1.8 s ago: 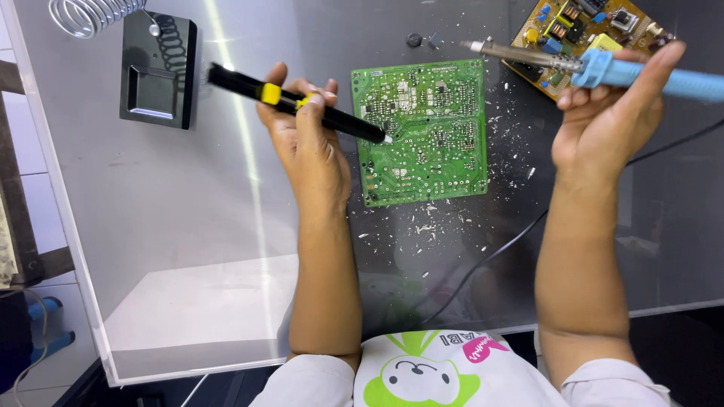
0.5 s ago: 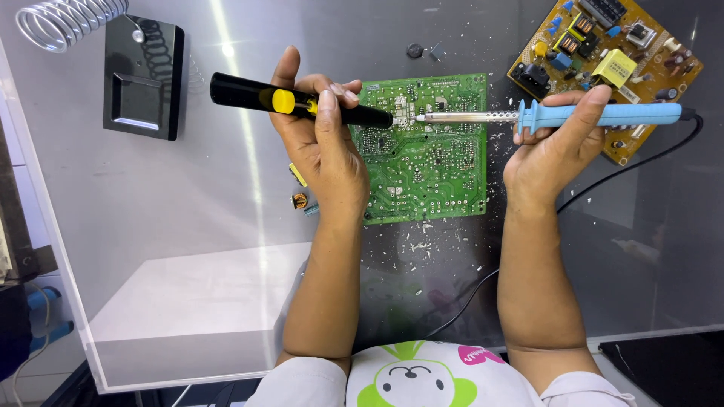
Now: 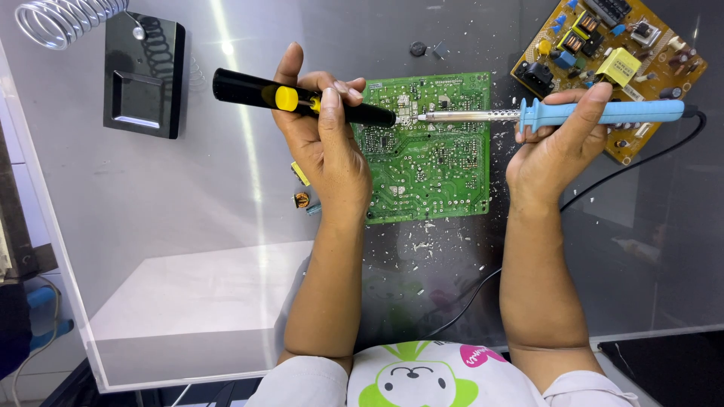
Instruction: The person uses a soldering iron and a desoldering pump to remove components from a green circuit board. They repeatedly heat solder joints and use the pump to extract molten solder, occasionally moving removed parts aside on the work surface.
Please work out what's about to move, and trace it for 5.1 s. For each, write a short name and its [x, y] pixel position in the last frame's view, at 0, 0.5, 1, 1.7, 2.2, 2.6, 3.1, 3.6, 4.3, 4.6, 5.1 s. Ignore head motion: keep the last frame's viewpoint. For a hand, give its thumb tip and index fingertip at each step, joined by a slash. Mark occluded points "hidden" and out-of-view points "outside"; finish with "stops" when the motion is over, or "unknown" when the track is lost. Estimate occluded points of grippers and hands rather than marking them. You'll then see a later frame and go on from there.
blue soldering iron: [545, 114] [535, 121] [543, 100] [541, 96] [539, 86] [540, 74] [537, 82] [539, 104] [555, 117] [568, 115] [567, 122]
black and yellow desoldering pump: [308, 103] [309, 101] [308, 99] [308, 99] [307, 99] [296, 100] [300, 100] [342, 115] [363, 150] [308, 137] [301, 130]
green circuit board: [422, 147] [422, 147] [422, 147] [422, 147] [422, 147] [422, 147] [422, 147] [422, 147] [434, 139] [429, 133] [428, 136]
left hand: [327, 93]/[291, 56] [325, 92]/[287, 55] [325, 91]/[285, 52] [325, 90]/[285, 52] [326, 90]/[283, 52] [314, 92]/[269, 52] [325, 93]/[275, 54] [409, 182]/[331, 66] [406, 210]/[398, 94] [370, 185]/[317, 72] [370, 168]/[301, 68]
right hand: [605, 94]/[551, 108] [583, 96]/[548, 109] [598, 70]/[552, 92] [592, 63]/[548, 87] [574, 50]/[545, 75] [565, 40]/[549, 58] [558, 55]/[542, 64] [561, 83]/[551, 87] [590, 97]/[567, 109] [607, 97]/[583, 107] [600, 106]/[583, 113]

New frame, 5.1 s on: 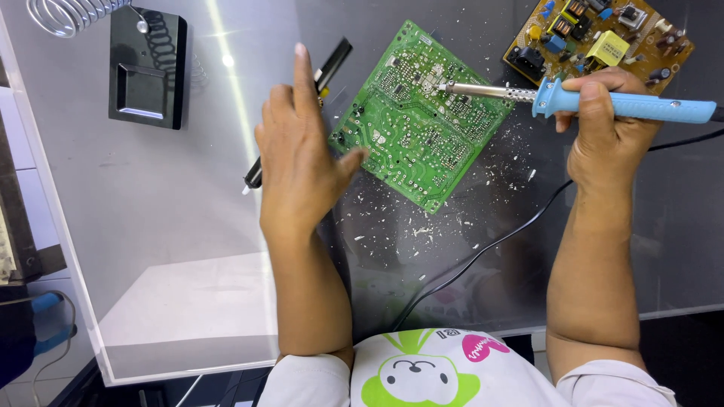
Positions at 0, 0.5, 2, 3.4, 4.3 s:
blue soldering iron: [557, 99] [552, 105] [555, 107] [578, 90] [569, 91]
black and yellow desoldering pump: [299, 113] [341, 48] [373, 39] [320, 74] [329, 72]
left hand: [366, 152]/[297, 49] [369, 48]/outside [398, 38]/outside [287, 63]/[325, 50] [307, 59]/[342, 51]
right hand: [588, 81]/[572, 91] [577, 91]/[564, 95] [577, 93]/[567, 96] [630, 71]/[589, 87] [614, 71]/[581, 85]

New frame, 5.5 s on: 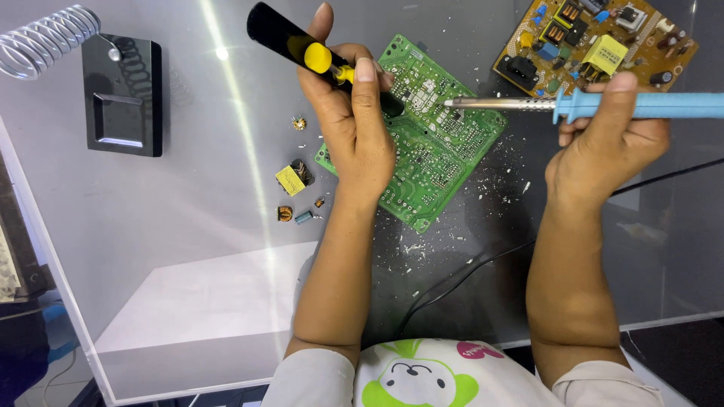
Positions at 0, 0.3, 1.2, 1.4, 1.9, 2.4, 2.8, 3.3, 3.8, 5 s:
blue soldering iron: [579, 105] [573, 105] [561, 112] [558, 114] [551, 121] [549, 125] [545, 130] [549, 126] [599, 116] [568, 117]
black and yellow desoldering pump: [335, 70] [337, 71] [340, 67] [340, 67] [335, 70] [348, 74] [351, 74] [365, 76] [314, 106] [289, 109]
left hand: [359, 66]/[322, 17] [365, 67]/[325, 16] [368, 66]/[330, 16] [368, 66]/[328, 16] [361, 68]/[324, 22] [374, 73]/[339, 26] [376, 75]/[341, 28] [391, 76]/[357, 29] [236, 148]/[348, 105] [252, 102]/[293, 91]
right hand: [626, 76]/[586, 99] [619, 77]/[582, 98] [594, 83]/[581, 102] [589, 88]/[582, 102] [576, 100]/[575, 112] [571, 107]/[569, 115] [563, 114]/[564, 121] [566, 113]/[565, 115] [650, 98]/[626, 107] [606, 93]/[583, 105]

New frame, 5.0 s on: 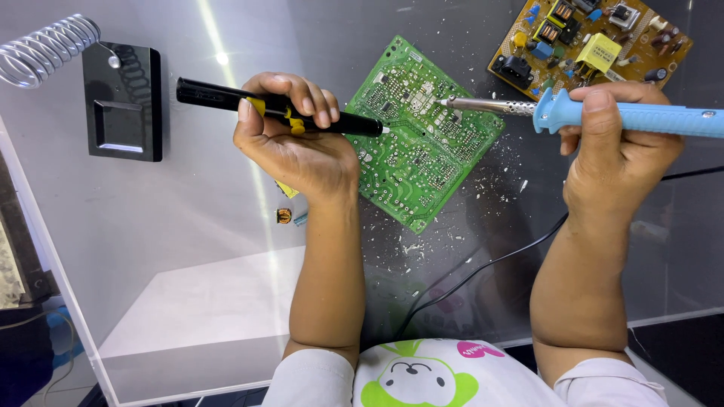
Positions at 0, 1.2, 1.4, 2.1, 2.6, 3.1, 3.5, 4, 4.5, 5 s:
blue soldering iron: [561, 113] [552, 115] [550, 115] [556, 113] [584, 117] [518, 130] [520, 122] [515, 123] [474, 131] [471, 128]
black and yellow desoldering pump: [284, 110] [313, 75] [334, 77] [365, 81] [265, 125] [212, 127] [214, 115] [254, 76] [233, 74] [241, 73]
left hand: [247, 104]/[287, 92] [332, 68]/[291, 31] [357, 69]/[316, 31] [390, 78]/[358, 35] [155, 195]/[288, 132] [157, 120]/[160, 58] [160, 114]/[198, 66] [285, 73]/[248, 27] [261, 68]/[203, 21] [270, 69]/[222, 26]
right hand: [598, 89]/[576, 102] [570, 97]/[570, 102] [568, 99]/[567, 103] [577, 94]/[575, 98] [623, 99]/[607, 107] [544, 113]/[533, 118] [548, 103]/[537, 107] [546, 100]/[527, 111] [495, 114]/[482, 118] [496, 116]/[483, 117]

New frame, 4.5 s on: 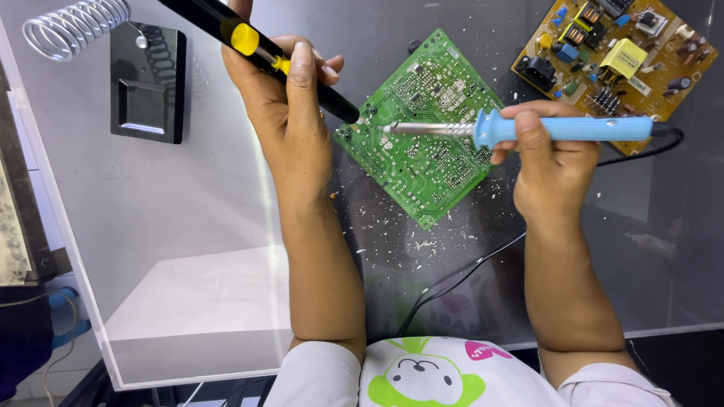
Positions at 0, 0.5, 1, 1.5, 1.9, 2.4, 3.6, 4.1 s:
blue soldering iron: [500, 129] [497, 126] [492, 126] [576, 152] [636, 195] [663, 217] [585, 246] [703, 198]
black and yellow desoldering pump: [269, 57] [277, 56] [268, 65] [339, 44] [407, 30] hidden [339, 185] [296, 219]
green circuit board: [431, 129] [431, 129] [431, 129] [431, 129] [445, 122] hidden [433, 193] [435, 196]
left hand: [298, 51]/[244, 1] [306, 53]/[262, 7] [295, 58]/[262, 29] [359, 45]/[354, 43] [407, 55]/[404, 52] unknown
right hand: [523, 112]/[508, 116] [525, 114]/[509, 115] [514, 124]/[511, 113] [609, 157]/[594, 147] [689, 209]/[652, 192] [723, 234]/[681, 212] [645, 251]/[594, 236] outside/[711, 185]

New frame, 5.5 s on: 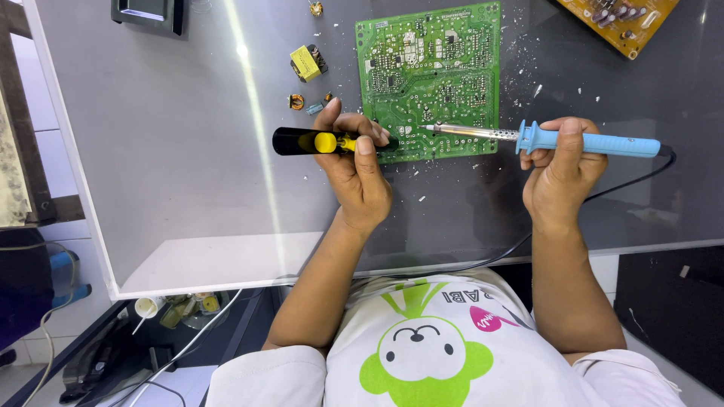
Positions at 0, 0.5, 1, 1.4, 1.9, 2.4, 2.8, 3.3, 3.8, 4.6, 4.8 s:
blue soldering iron: [536, 138] [535, 138] [533, 145] [531, 149] [603, 128] [603, 122] [610, 119] [559, 109] [552, 108] [553, 121] [574, 118]
black and yellow desoldering pump: [339, 142] [338, 145] [341, 130] [351, 124] [384, 110] [332, 111] [332, 75] [346, 105] [342, 91] [374, 78] [407, 87]
left hand: [361, 141]/[337, 108] [360, 142]/[331, 109] [360, 129]/[331, 93] [372, 125]/[344, 88] [407, 113]/[389, 76] [312, 99]/[359, 122] [356, 80]/[333, 33] [270, 118]/[367, 117] [299, 80]/[368, 101] [401, 78]/[401, 62] [437, 86]/[434, 57]
right hand: [572, 121]/[546, 134] [567, 120]/[545, 134] [557, 136]/[546, 137] [555, 142]/[545, 142] [652, 125]/[619, 125] [659, 105]/[617, 116] [665, 105]/[622, 116] [604, 89]/[569, 102] [593, 89]/[562, 101] [587, 108]/[567, 114] [615, 108]/[588, 113]

